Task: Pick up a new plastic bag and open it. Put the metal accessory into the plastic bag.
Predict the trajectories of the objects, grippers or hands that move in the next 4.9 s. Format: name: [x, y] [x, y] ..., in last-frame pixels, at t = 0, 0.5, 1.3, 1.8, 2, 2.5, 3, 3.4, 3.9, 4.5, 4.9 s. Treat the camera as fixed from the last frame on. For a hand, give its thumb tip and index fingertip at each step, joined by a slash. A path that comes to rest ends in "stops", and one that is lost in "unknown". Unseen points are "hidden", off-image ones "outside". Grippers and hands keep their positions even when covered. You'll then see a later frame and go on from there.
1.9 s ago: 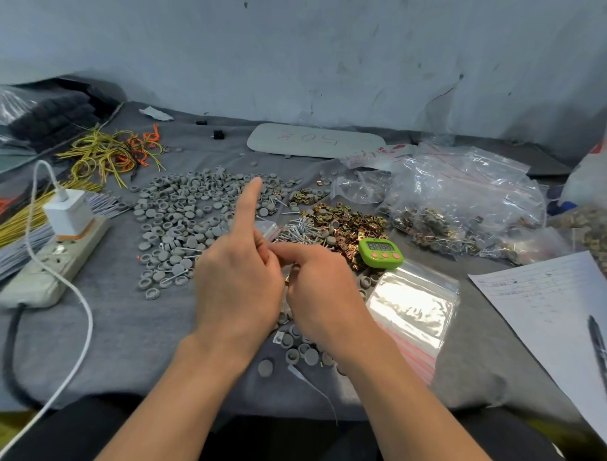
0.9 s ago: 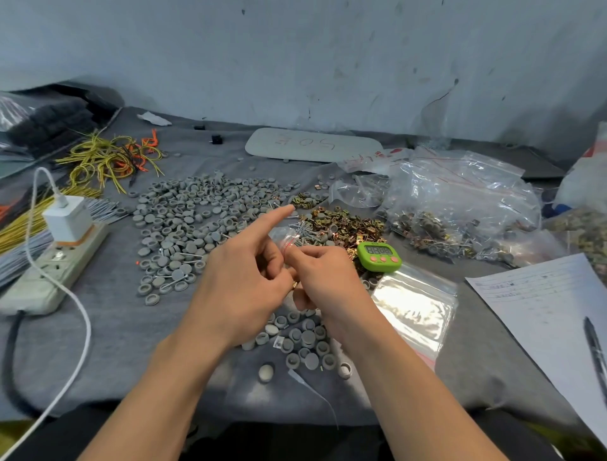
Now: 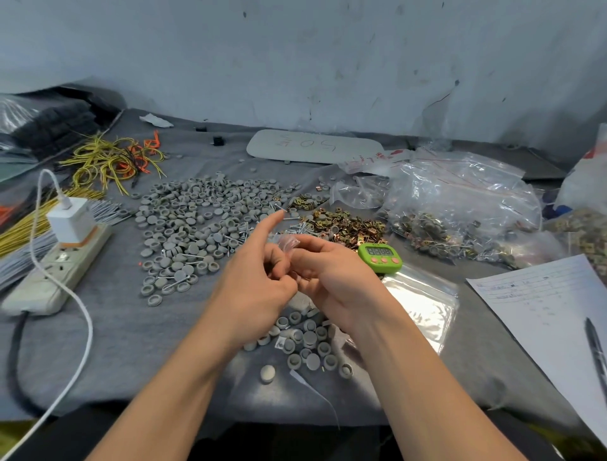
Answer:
small clear zip bag with red stripe: [285, 243] [278, 236] [300, 256] [294, 284] [292, 284] [230, 258] [246, 258] [258, 258] [273, 259] [249, 259] [250, 262]
left hand: [283, 282]/[286, 208] [284, 252]/[278, 216] [309, 273]/[317, 217] [291, 306]/[317, 234] [279, 296]/[307, 240] [279, 287]/[312, 238] [278, 294]/[311, 232] [275, 296]/[303, 223] [247, 273]/[268, 234] [262, 284]/[250, 225] [259, 283]/[251, 239]
right hand: [283, 264]/[280, 245] [282, 258]/[285, 250] [312, 251]/[302, 259] [296, 279]/[288, 282] [290, 275]/[290, 277] [292, 281]/[274, 268] [289, 281]/[277, 283] [275, 255]/[280, 280] [295, 256]/[279, 248] [339, 265]/[325, 255] [311, 275]/[297, 273]

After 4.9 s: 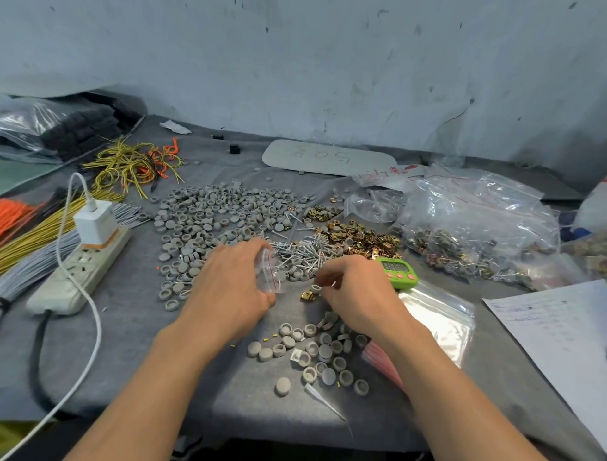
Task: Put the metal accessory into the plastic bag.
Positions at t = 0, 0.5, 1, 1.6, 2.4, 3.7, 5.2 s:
small clear zip bag with red stripe: [267, 272] [262, 273] [264, 275] [262, 277] [269, 274] [260, 268] [249, 246]
left hand: [276, 293]/[269, 249] [269, 290]/[263, 253] [270, 293]/[266, 253] [267, 296]/[263, 252] [274, 295]/[270, 249] [265, 231]/[271, 230] [277, 252]/[258, 230]
right hand: [327, 287]/[313, 284] [313, 277]/[305, 281] [324, 288]/[323, 285] [323, 271]/[312, 253] [319, 257]/[314, 251] [315, 297]/[295, 285] [343, 265]/[330, 272]

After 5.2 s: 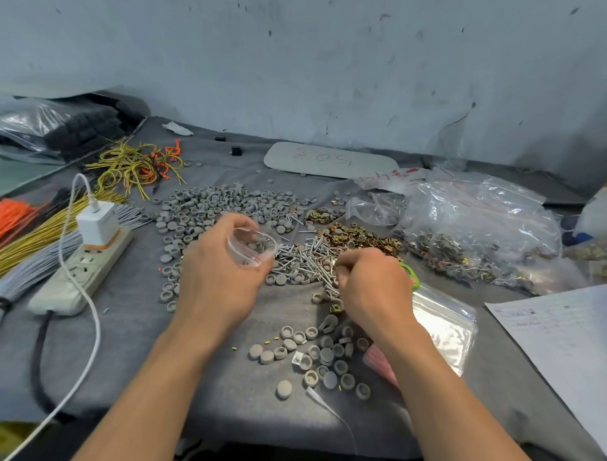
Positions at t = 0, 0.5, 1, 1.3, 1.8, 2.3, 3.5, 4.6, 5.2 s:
small clear zip bag with red stripe: [251, 248] [288, 277] [258, 252] [265, 259] [291, 277] [257, 253] [285, 274] [250, 276] [281, 269]
small bunch of silver nails: hidden hidden hidden hidden hidden [264, 300] hidden [245, 299] hidden
left hand: [278, 255]/[260, 232] [302, 290]/[292, 260] [283, 272]/[257, 233] [277, 282]/[260, 239] [294, 291]/[293, 256] [280, 267]/[265, 233] [300, 287]/[289, 266] [250, 254]/[271, 237] [286, 283]/[280, 255]
right hand: [344, 268]/[332, 275] [300, 270]/[285, 259] [348, 296]/[341, 296] [345, 286]/[335, 283] [298, 281]/[283, 281] [360, 280]/[341, 277] [312, 257]/[302, 254] [335, 285]/[319, 276] [314, 249]/[316, 244]

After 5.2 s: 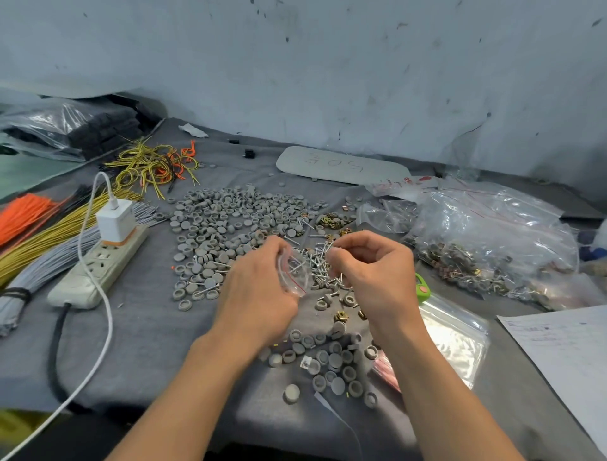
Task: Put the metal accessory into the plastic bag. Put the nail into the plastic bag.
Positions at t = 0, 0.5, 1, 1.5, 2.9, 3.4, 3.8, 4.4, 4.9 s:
small clear zip bag with red stripe: [292, 272] [299, 276] [314, 266] [318, 261] [294, 247] [295, 234] [321, 265] [268, 240] [264, 285]
small brass metal clip: [340, 317] [340, 317] [340, 317] [340, 317] [340, 317] [340, 317] [340, 317] [340, 317] [337, 300]
small bunch of silver nails: hidden hidden hidden [290, 296] [286, 281] [290, 270] [272, 279] [243, 293] [219, 305]
left hand: [297, 286]/[292, 259] [307, 291]/[312, 261] [287, 243]/[270, 196] [299, 289]/[302, 253] [301, 306]/[297, 274] [302, 296]/[304, 270] [294, 309]/[299, 266] [290, 258]/[274, 220] [299, 316]/[311, 242]
right hand: [326, 254]/[329, 249] [299, 284]/[295, 280] [306, 289]/[314, 250] [341, 264]/[325, 246] [303, 292]/[300, 292] [356, 288]/[343, 287] [343, 271]/[342, 272] [359, 287]/[337, 288] [353, 294]/[336, 298]

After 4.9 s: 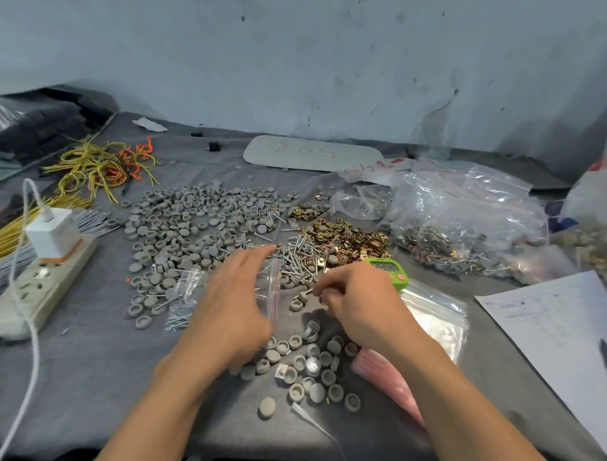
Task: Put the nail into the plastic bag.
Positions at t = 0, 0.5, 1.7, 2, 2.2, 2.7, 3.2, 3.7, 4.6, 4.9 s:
small clear zip bag with red stripe: [228, 293] [197, 296] stops
small brass metal clip: [312, 299] [305, 282] [300, 287] [304, 284] hidden hidden hidden [299, 285] [309, 290] [305, 288]
left hand: [273, 319]/[280, 239] [315, 297]/[314, 271] [303, 291]/[295, 286] [298, 287]/[298, 281] [297, 295]/[304, 288] [291, 295]/[299, 293] [290, 294]/[299, 288] [304, 297]/[315, 277] [310, 304]/[322, 274] [313, 301]/[316, 271]
right hand: [329, 290]/[311, 297] [308, 284]/[306, 275] [295, 296]/[290, 284] [307, 291]/[294, 276] [307, 292]/[293, 280] [295, 291]/[290, 294] [305, 289]/[286, 280] [304, 282]/[299, 292] [316, 293]/[317, 309] [312, 283]/[307, 295]

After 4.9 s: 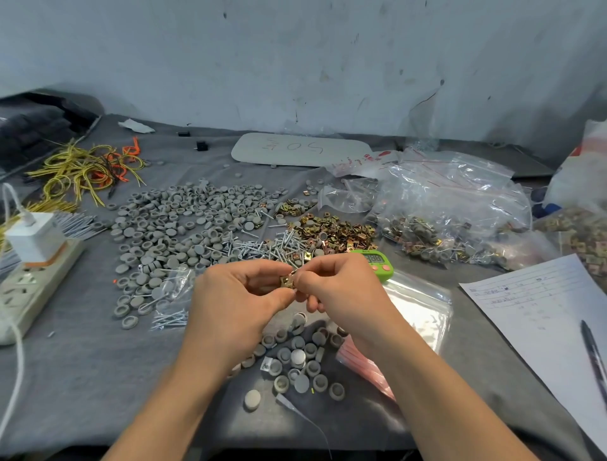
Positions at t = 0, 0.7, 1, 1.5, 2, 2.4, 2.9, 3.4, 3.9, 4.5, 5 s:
small clear zip bag with red stripe: [177, 295] [177, 295] [177, 295] [177, 295] [248, 296] [254, 285] [265, 278] [224, 297] [250, 293] [243, 258] [242, 260]
small brass metal clip: [287, 281] [299, 269] [299, 269] [307, 261] hidden hidden hidden hidden hidden hidden hidden
small bunch of silver nails: [170, 319] [170, 319] [170, 319] [165, 320] [161, 320] [173, 320] [188, 318] [208, 318] [198, 318] hidden hidden
left hand: [296, 294]/[296, 264] [301, 278]/[307, 257] [298, 276]/[304, 262] [235, 335]/[264, 254] [240, 318]/[262, 233] [263, 310]/[280, 248] [281, 302]/[284, 236] [291, 301]/[308, 257] [280, 316]/[293, 247] [264, 281]/[263, 237] [259, 287]/[265, 238]
right hand: [294, 276]/[290, 289] [299, 276]/[299, 281] [296, 268]/[296, 287] [302, 262]/[299, 275] [302, 272]/[295, 281] [274, 278]/[260, 271] [277, 286]/[268, 265] [326, 303]/[312, 304] [304, 332]/[295, 330] [346, 291]/[331, 284] [319, 303]/[326, 304]

